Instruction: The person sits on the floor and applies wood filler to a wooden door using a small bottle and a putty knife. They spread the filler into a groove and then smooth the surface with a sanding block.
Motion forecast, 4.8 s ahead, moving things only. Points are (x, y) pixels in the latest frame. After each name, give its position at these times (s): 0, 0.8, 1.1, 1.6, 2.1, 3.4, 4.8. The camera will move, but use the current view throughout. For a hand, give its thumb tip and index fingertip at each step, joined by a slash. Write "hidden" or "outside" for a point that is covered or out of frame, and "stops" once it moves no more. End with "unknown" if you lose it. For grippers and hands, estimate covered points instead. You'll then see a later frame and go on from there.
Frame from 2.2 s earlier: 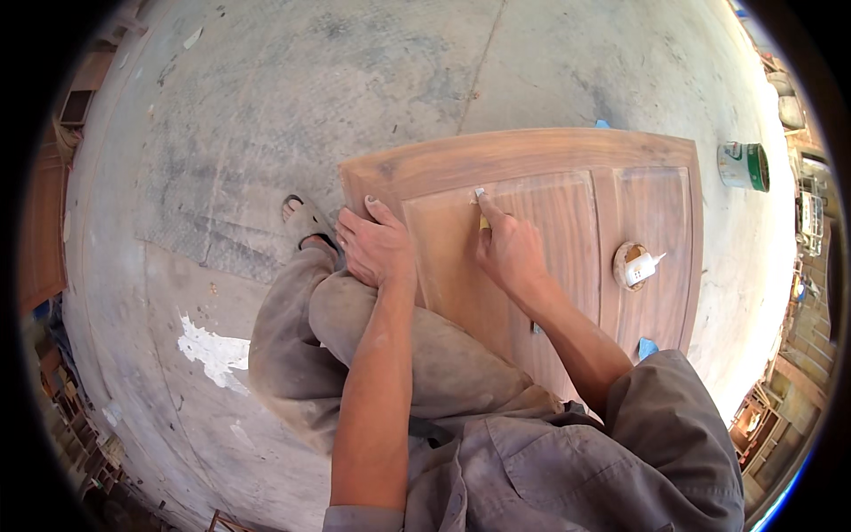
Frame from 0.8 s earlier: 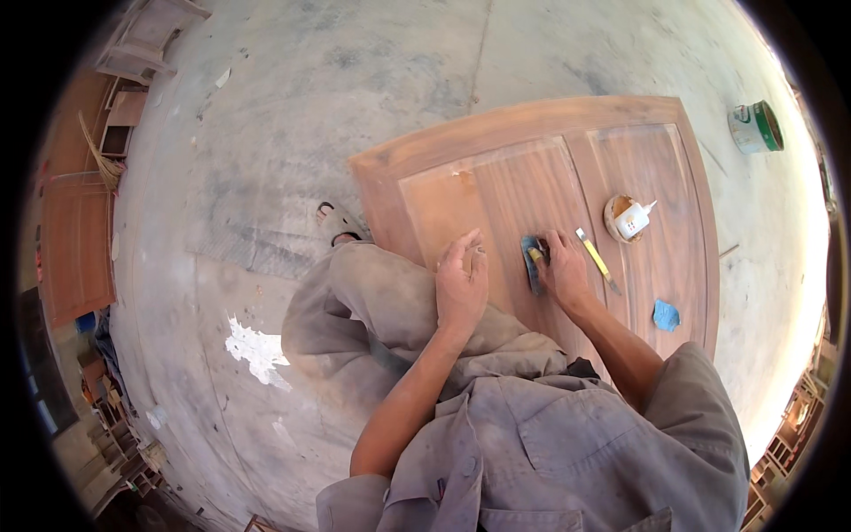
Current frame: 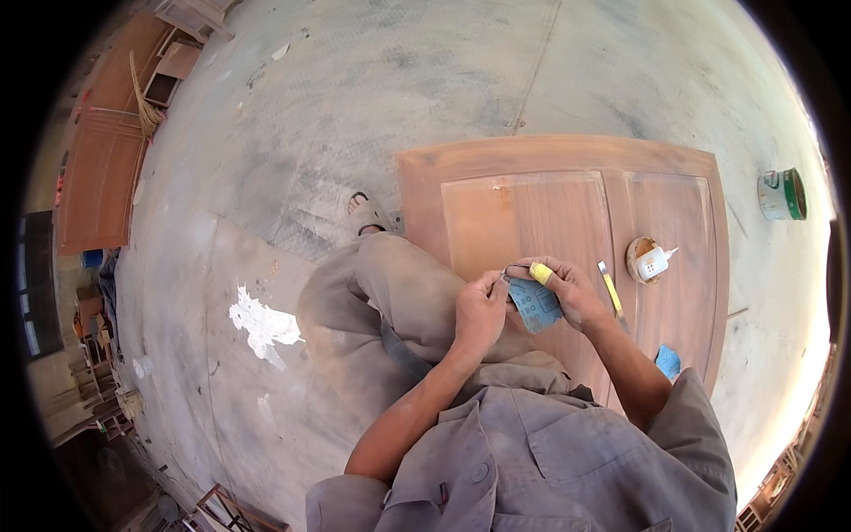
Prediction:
large blue sandpaper piece: (535, 303) (500, 245) (499, 235) (494, 208) (495, 206) (499, 219) (505, 228)
left hand: (502, 278)/(511, 275) (321, 277)/(318, 276) (317, 275)/(317, 281) (328, 266)/(326, 271) stops
right hand: (534, 269)/(521, 248) (514, 256)/(506, 216) (512, 242)/(507, 205) (509, 225)/(504, 190) (509, 229)/(503, 191) (516, 232)/(508, 196) (523, 237)/(511, 202)

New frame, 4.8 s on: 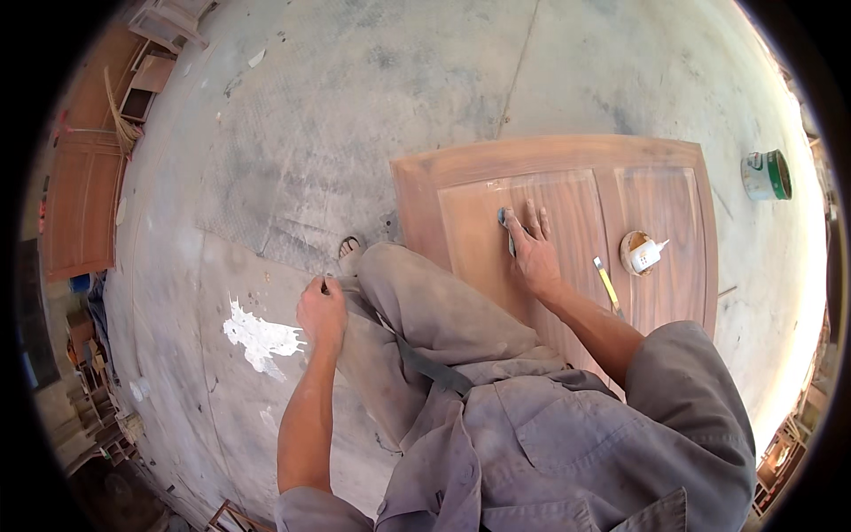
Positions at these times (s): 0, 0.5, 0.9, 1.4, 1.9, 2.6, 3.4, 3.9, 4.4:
large blue sandpaper piece: (508, 231) (506, 235) (498, 208) (501, 219) (506, 231) (505, 203) (517, 186) (510, 189) (527, 197)
right hand: (521, 236)/(509, 202) (515, 241)/(508, 210) (507, 219)/(501, 188) (509, 223)/(504, 190) (519, 234)/(507, 197) (515, 214)/(502, 176) (543, 193)/(507, 180) (536, 192)/(503, 178) (546, 198)/(512, 181)

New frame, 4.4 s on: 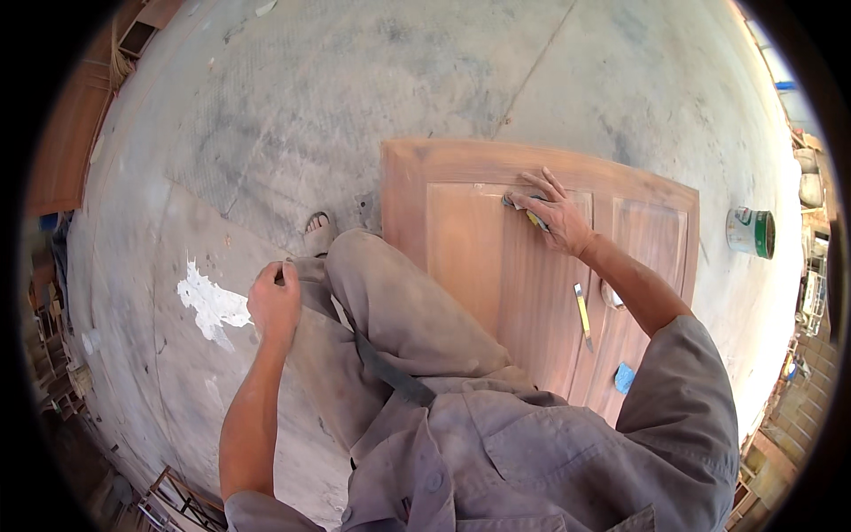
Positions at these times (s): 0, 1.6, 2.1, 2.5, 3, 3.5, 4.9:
large blue sandpaper piece: (521, 209) (500, 197) (530, 196) (504, 196) (529, 204) (518, 208) (512, 202)

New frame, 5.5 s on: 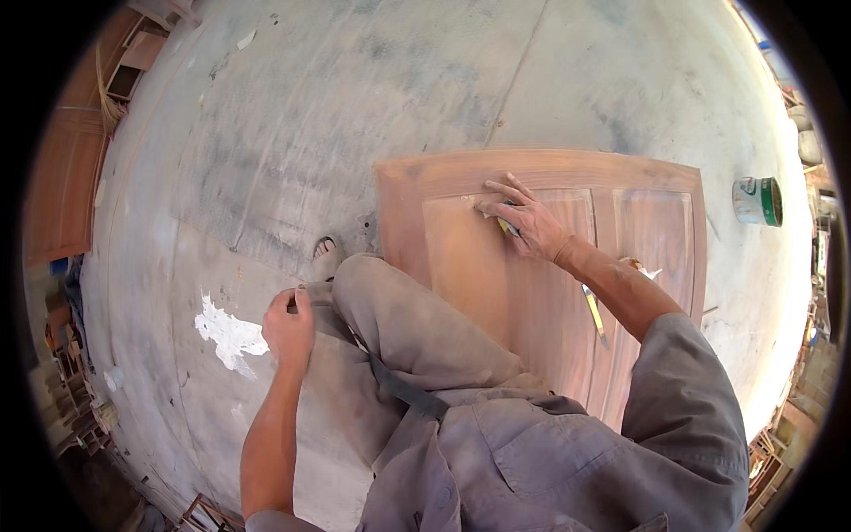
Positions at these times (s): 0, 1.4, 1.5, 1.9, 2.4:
large blue sandpaper piece: (497, 219) (495, 219) (491, 244) (494, 300) (482, 332)
left hand: (299, 292)/(294, 293) (300, 291)/(298, 294) (298, 290)/(295, 293) (319, 299)/(311, 285) (475, 327)/(480, 312)
right hand: (527, 220)/(498, 205) (500, 241)/(498, 208) (500, 247)/(496, 215) (483, 320)/(494, 266) (483, 356)/(499, 288)

